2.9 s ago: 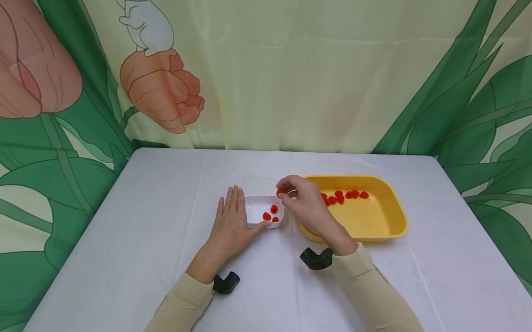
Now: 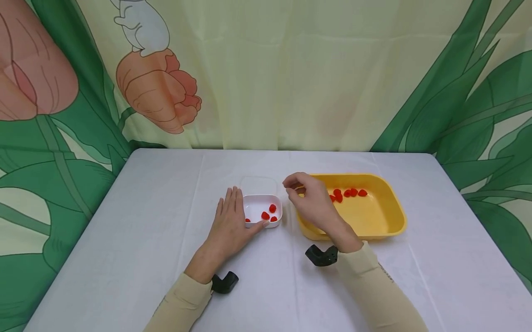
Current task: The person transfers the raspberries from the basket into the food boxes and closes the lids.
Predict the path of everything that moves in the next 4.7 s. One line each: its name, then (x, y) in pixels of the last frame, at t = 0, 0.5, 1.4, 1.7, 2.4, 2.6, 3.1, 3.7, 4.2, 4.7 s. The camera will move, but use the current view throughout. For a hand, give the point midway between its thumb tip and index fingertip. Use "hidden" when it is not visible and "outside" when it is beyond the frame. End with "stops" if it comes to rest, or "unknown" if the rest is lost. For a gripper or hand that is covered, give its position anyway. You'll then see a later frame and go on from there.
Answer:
right hand: (288, 188) (309, 186) (323, 186) (328, 188) (330, 197) (331, 199) (334, 201) (335, 203) (333, 200) (333, 194)

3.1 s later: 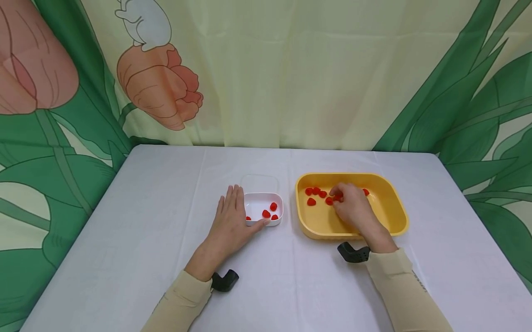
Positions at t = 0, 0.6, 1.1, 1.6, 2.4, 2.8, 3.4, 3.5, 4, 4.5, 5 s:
red raspberry: (336, 197) (336, 198) (335, 197) (333, 193) (327, 191) (319, 189) (307, 189) (304, 189) (286, 193) (272, 197) (263, 199)
right hand: (336, 201) (337, 203) (335, 199) (335, 193) (328, 190) (322, 190) (307, 190) (305, 190) (286, 194) (272, 199) (262, 201)

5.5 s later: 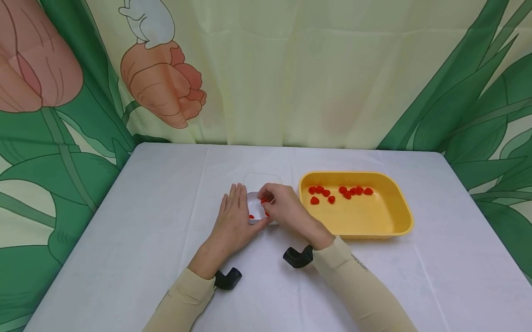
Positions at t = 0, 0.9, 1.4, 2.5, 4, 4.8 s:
red raspberry: (263, 201) (258, 216) stops
right hand: (262, 202) (268, 196) (284, 190) (317, 188) (316, 200) (314, 203)

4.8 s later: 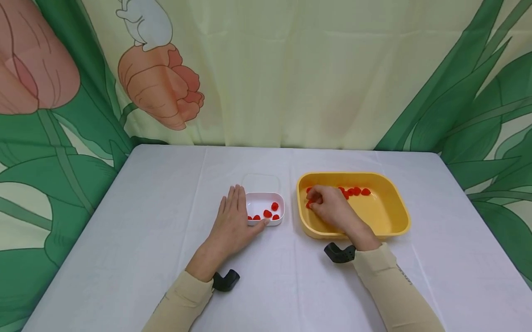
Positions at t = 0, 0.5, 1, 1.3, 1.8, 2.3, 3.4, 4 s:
red raspberry: (310, 205) (311, 202) (311, 195) (311, 191) (305, 186) (298, 185) (278, 193) (269, 197)
right hand: (312, 204) (313, 201) (315, 194) (313, 190) (309, 186) (302, 186) (280, 193) (272, 198)

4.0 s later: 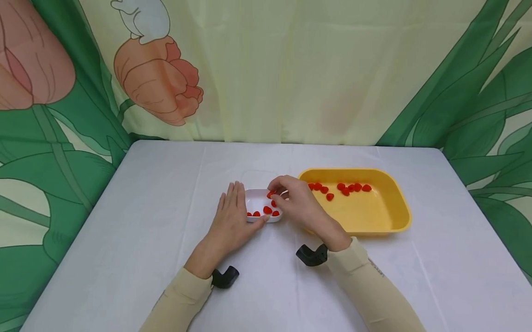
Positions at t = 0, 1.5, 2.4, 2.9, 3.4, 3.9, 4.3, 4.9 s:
red raspberry: (270, 195) (262, 203) stops
right hand: (273, 195) (260, 201) (277, 186) (291, 182) (306, 181) (315, 182) (320, 183) (330, 192)

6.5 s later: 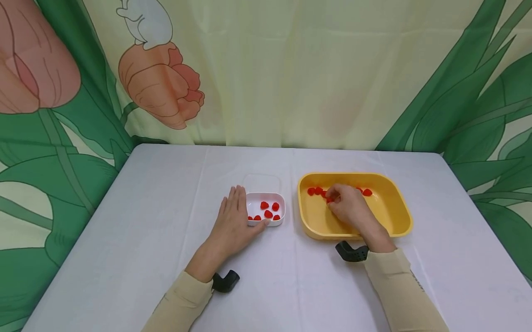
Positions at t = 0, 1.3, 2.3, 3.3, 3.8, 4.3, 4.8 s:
red raspberry: (329, 200) (326, 194) (316, 189) (295, 190) (285, 191) (270, 196) (260, 200)
right hand: (330, 203) (330, 197) (320, 190) (297, 190) (287, 192) (272, 198) (262, 201)

